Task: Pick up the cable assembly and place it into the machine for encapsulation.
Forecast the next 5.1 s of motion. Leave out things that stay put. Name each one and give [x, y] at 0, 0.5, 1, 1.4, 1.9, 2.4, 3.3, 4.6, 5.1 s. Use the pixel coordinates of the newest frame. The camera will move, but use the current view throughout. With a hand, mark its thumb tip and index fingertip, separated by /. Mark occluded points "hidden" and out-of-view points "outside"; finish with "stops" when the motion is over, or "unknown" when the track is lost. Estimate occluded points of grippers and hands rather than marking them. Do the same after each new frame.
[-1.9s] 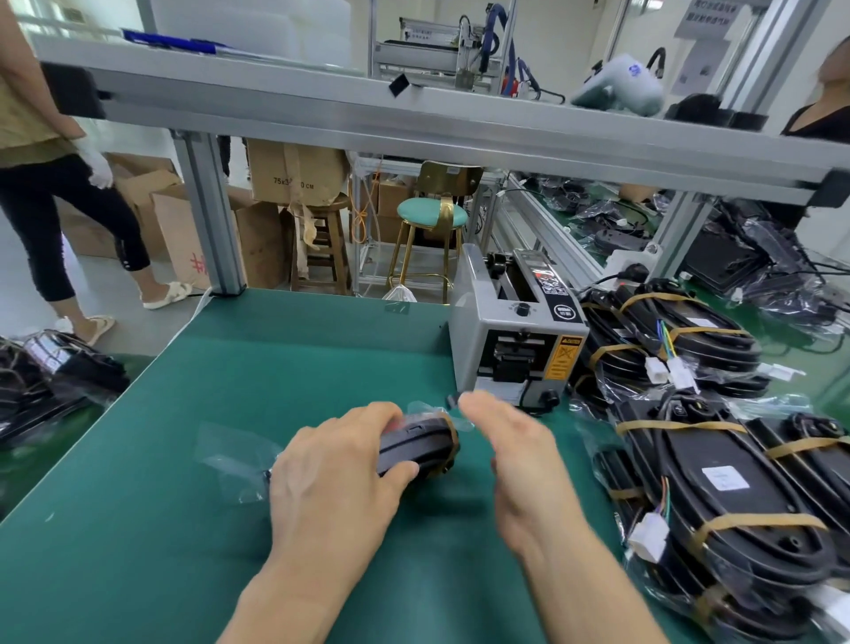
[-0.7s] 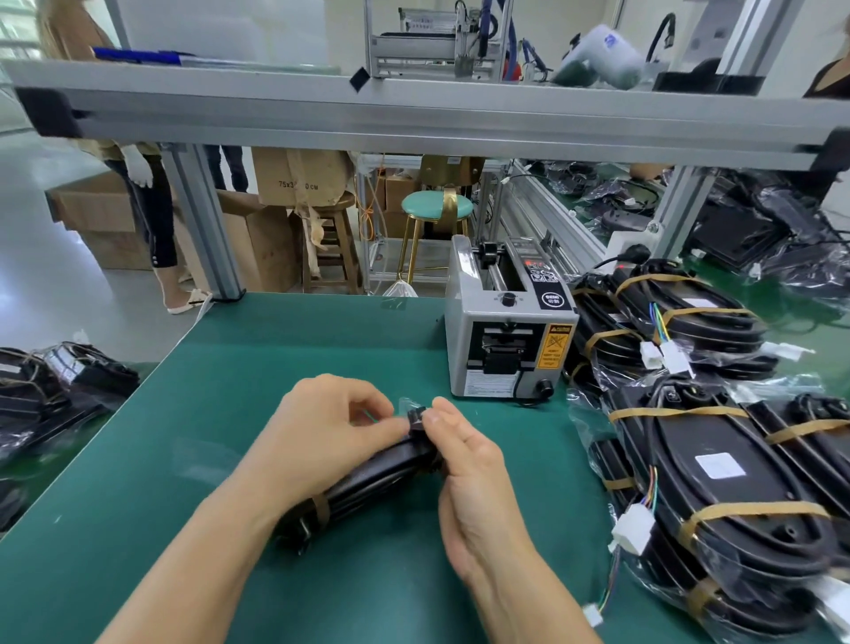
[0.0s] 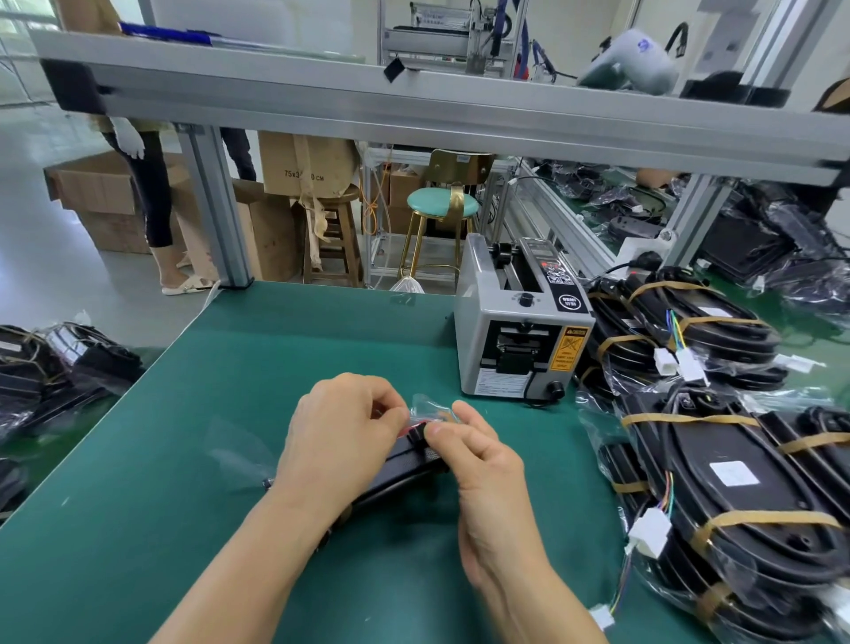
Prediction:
black lamp and cable assembly with rubber bands: [385, 471] [388, 471] [393, 468] [393, 472] [392, 476] [392, 477] [387, 443] [338, 394] [273, 310]
left hand: [401, 404]/[408, 414] [398, 402]/[405, 412] [397, 405]/[406, 416] [395, 410]/[406, 422] [405, 412]/[408, 425] [425, 420]/[410, 427] [387, 474]/[400, 391] [299, 397]/[313, 430] [249, 310]/[246, 326]
right hand: [422, 428]/[410, 434] [421, 429]/[412, 443] [416, 432]/[408, 443] [421, 433]/[411, 443] [416, 433]/[411, 451] [429, 432]/[449, 418] [443, 417]/[466, 399] [367, 320]/[373, 282] unknown

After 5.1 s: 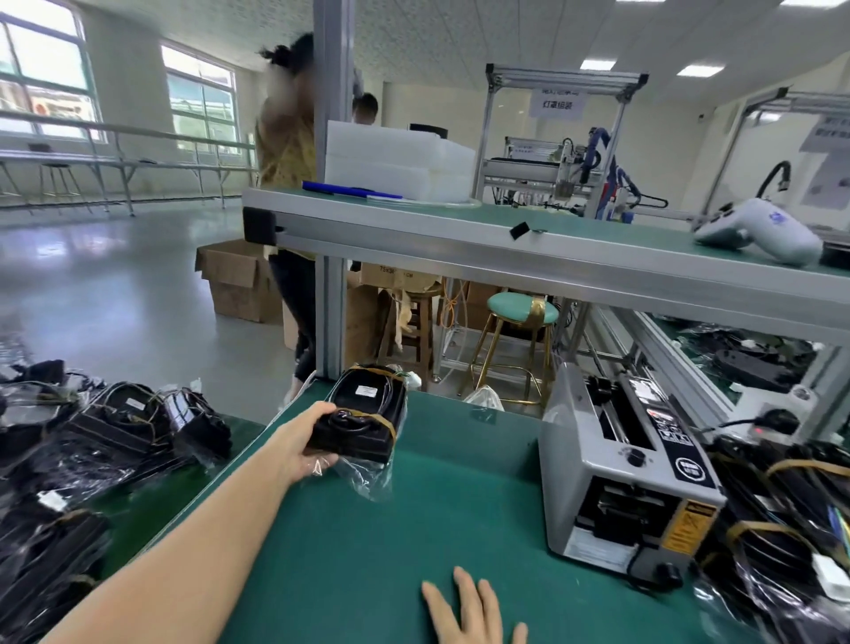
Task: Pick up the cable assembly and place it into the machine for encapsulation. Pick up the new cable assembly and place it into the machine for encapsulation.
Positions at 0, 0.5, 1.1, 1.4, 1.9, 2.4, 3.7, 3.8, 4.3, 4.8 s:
black lamp and cable assembly with rubber bands: [807, 498] [807, 498] [807, 498] [807, 498] [807, 498] outside outside outside outside outside
left hand: [340, 411]/[334, 427] [328, 402]/[324, 429] [413, 500]/[390, 458] outside/[467, 578] outside/[469, 588] outside/[470, 589] outside/[513, 607] outside/[521, 608] outside/[539, 589] outside/[545, 578]

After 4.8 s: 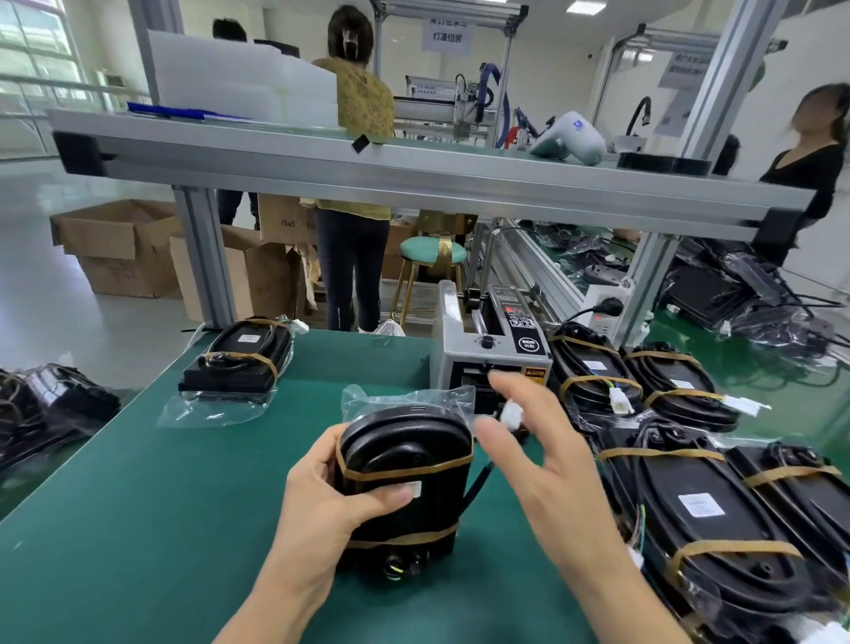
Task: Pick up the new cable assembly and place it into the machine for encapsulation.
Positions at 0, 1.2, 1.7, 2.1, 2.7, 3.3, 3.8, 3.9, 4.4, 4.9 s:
black lamp and cable assembly with rubber bands: [402, 487] [359, 448] [357, 451] [374, 454] [376, 468] stops
small piece of black tape: hidden hidden hidden [414, 409] [411, 438] [410, 438] [417, 435] [413, 438] stops
left hand: [422, 512]/[394, 432] [380, 487]/[360, 414] [381, 495]/[360, 422] [398, 488]/[383, 417] [414, 484]/[392, 421] stops
right hand: [465, 425]/[463, 386] [492, 390]/[491, 395] [491, 382]/[496, 387] [404, 415]/[406, 427] [411, 439]/[407, 450] [411, 440]/[408, 452] [416, 436]/[414, 455] [413, 438]/[411, 453] [412, 433]/[414, 453] [407, 439]/[406, 452]

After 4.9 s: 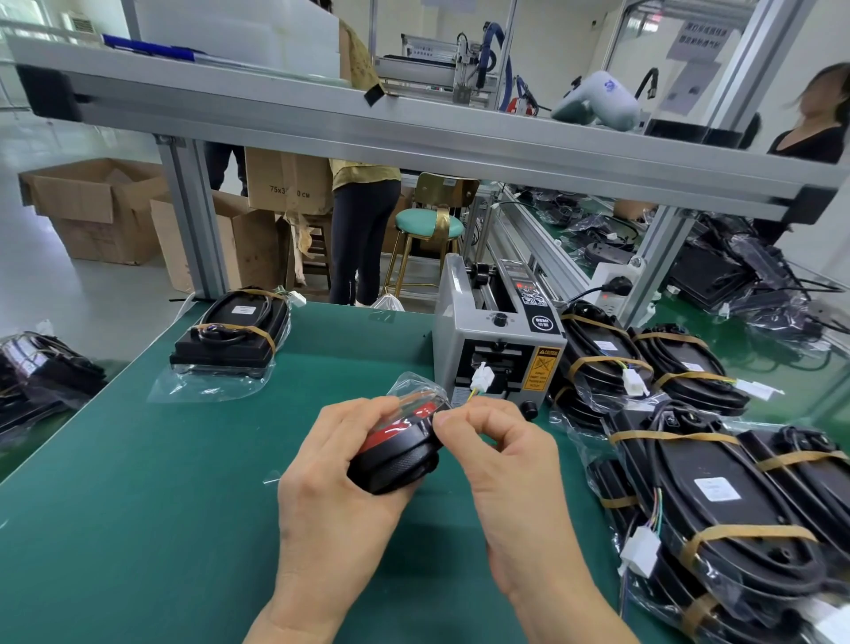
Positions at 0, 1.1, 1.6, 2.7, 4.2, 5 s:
black lamp and cable assembly with rubber bands: [396, 451] [391, 453] [380, 469] [375, 478] [361, 465] [368, 468]
left hand: [427, 472]/[409, 403] [423, 480]/[411, 409] [352, 484]/[343, 418] [325, 435]/[331, 442] [340, 544]/[337, 455] [345, 532]/[341, 461]
right hand: [427, 422]/[428, 437] [398, 436]/[435, 420] [408, 510]/[425, 420] [362, 439]/[361, 427] [511, 366]/[503, 372] [492, 363]/[491, 383]

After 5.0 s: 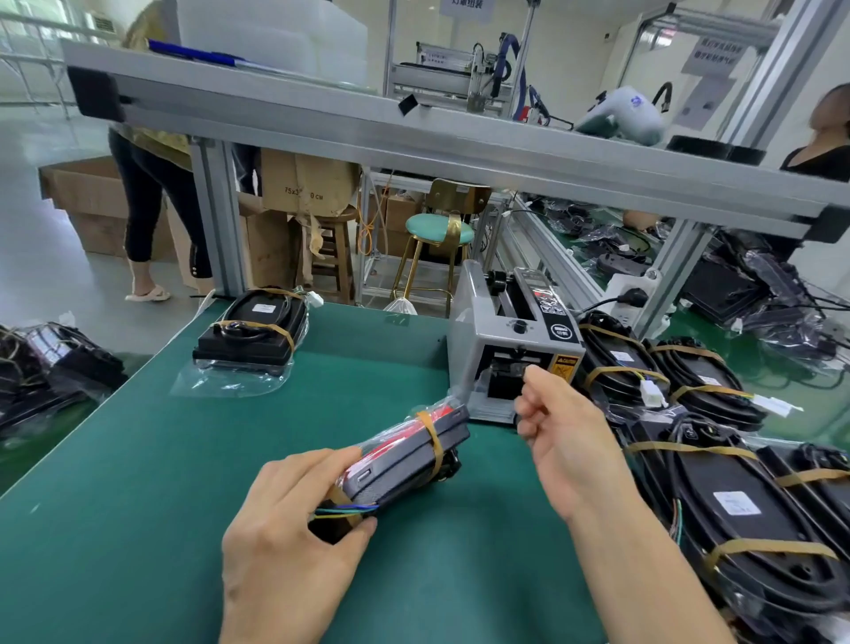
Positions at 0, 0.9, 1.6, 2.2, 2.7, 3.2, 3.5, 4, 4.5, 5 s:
black lamp and cable assembly with rubber bands: [392, 467] [378, 469] [382, 469] [379, 467] [378, 469] [383, 474] [387, 468] [335, 506] [397, 499] [402, 477]
small piece of black tape: [518, 370] [369, 480] [368, 480] [365, 475] [364, 477] hidden hidden hidden hidden hidden
left hand: [369, 530]/[366, 460] [372, 532]/[369, 464] [370, 534]/[370, 462] [371, 534]/[370, 461] [368, 534]/[368, 461] [365, 533]/[370, 463] [368, 530]/[368, 465] [307, 580]/[307, 486] [431, 526]/[450, 425] [431, 491]/[404, 434]
right hand: [515, 369]/[516, 388] [368, 475]/[366, 486] [372, 478]/[374, 498] [369, 469]/[367, 479] [366, 472]/[369, 498] [379, 475]/[408, 420] [355, 474]/[406, 412] [444, 454]/[433, 410] [402, 442]/[397, 438] [532, 378]/[526, 379]

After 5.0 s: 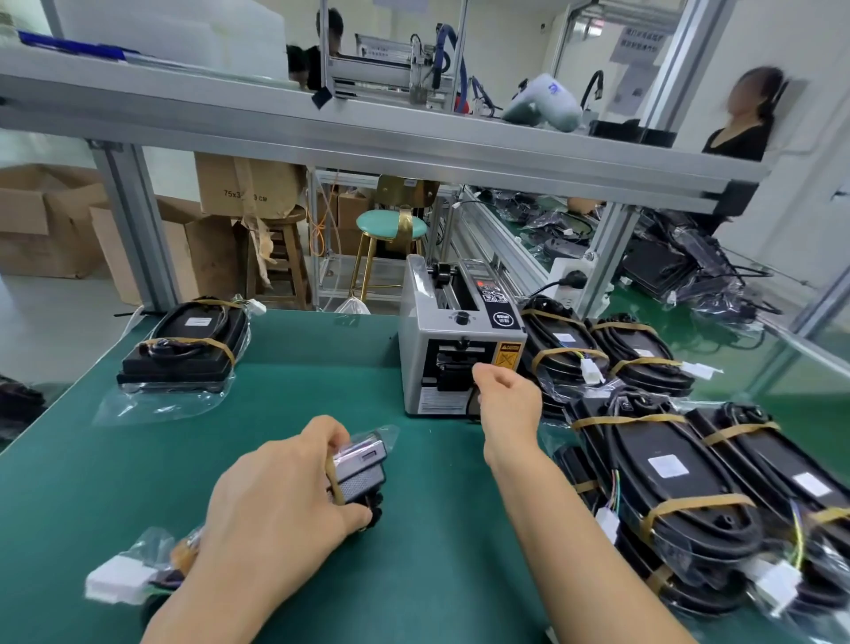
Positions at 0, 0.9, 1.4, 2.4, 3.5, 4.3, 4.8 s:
black lamp and cable assembly with rubber bands: [345, 485] [342, 483] [348, 483] [350, 486] [350, 482] [321, 478] [299, 462]
small piece of black tape: hidden [468, 371] [377, 457] [375, 463] hidden hidden hidden
left hand: [377, 495]/[345, 440] [377, 495]/[346, 438] [385, 498]/[346, 445] [382, 499]/[343, 448] [375, 493]/[344, 451] [361, 503]/[327, 425] [245, 519]/[214, 396]
right hand: [478, 368]/[470, 369] [457, 381]/[461, 396] [380, 453]/[381, 475] [378, 461]/[381, 485] [353, 474]/[376, 440] [365, 495]/[391, 416] [327, 495]/[327, 372]

